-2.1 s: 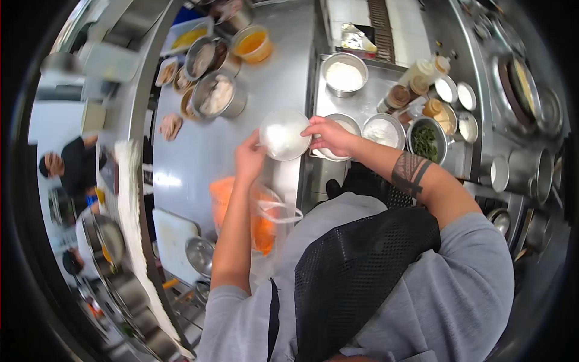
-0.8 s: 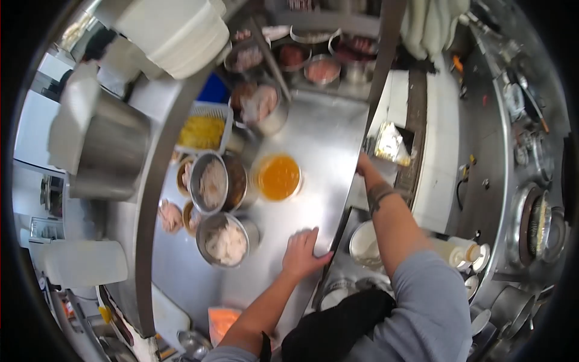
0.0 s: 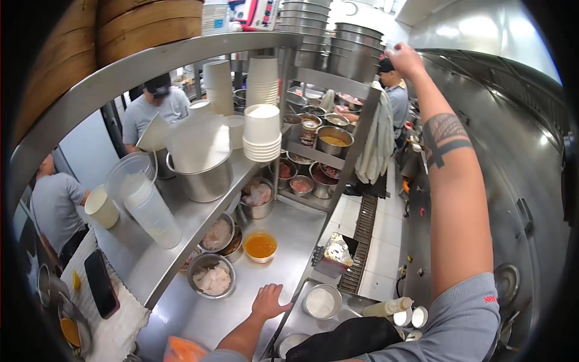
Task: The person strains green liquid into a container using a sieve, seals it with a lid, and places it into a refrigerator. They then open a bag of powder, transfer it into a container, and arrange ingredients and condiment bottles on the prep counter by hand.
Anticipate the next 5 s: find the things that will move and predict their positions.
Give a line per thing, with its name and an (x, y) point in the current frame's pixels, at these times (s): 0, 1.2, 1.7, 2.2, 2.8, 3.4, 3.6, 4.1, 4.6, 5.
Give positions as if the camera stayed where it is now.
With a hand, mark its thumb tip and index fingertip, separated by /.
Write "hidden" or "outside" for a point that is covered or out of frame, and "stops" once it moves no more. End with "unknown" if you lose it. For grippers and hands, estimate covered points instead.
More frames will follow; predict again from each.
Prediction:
tall stack of steel pots: (305, 33) (305, 33) (305, 33) (305, 33) (316, 32) (312, 18) (312, 31) (286, 51) hidden hidden

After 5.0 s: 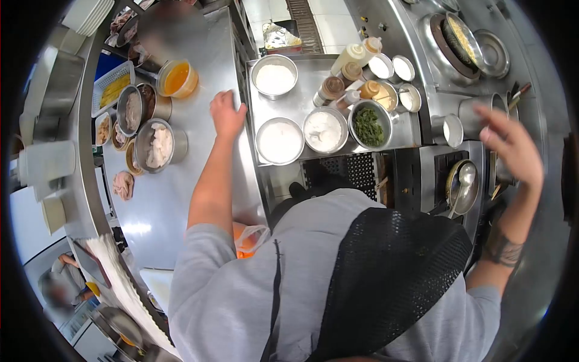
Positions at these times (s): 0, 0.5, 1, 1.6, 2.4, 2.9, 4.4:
steel bowl of chopped greens: (370, 126) (370, 126) (370, 125) (384, 130) (385, 130) (385, 130) hidden
dark sauce squeeze bottle: (328, 91) (328, 91) (328, 91) (328, 91) (330, 77) (356, 79) hidden
brown sauce squeeze bottle: (348, 75) (348, 75) (348, 75) (348, 75) (349, 72) (376, 69) hidden
left hand: (242, 106)/(231, 90) (286, 120)/(282, 117) (332, 163)/(325, 152) (334, 120)/(317, 106) (336, 89)/(324, 68) (345, 89)/(342, 82) (362, 298)/(364, 297)
right hand: (485, 134)/(478, 109) (398, 215)/(396, 209) (379, 138)/(376, 139) (398, 137)/(395, 137) (354, 80)/(358, 62) (379, 74)/(383, 59) (332, 317)/(327, 313)

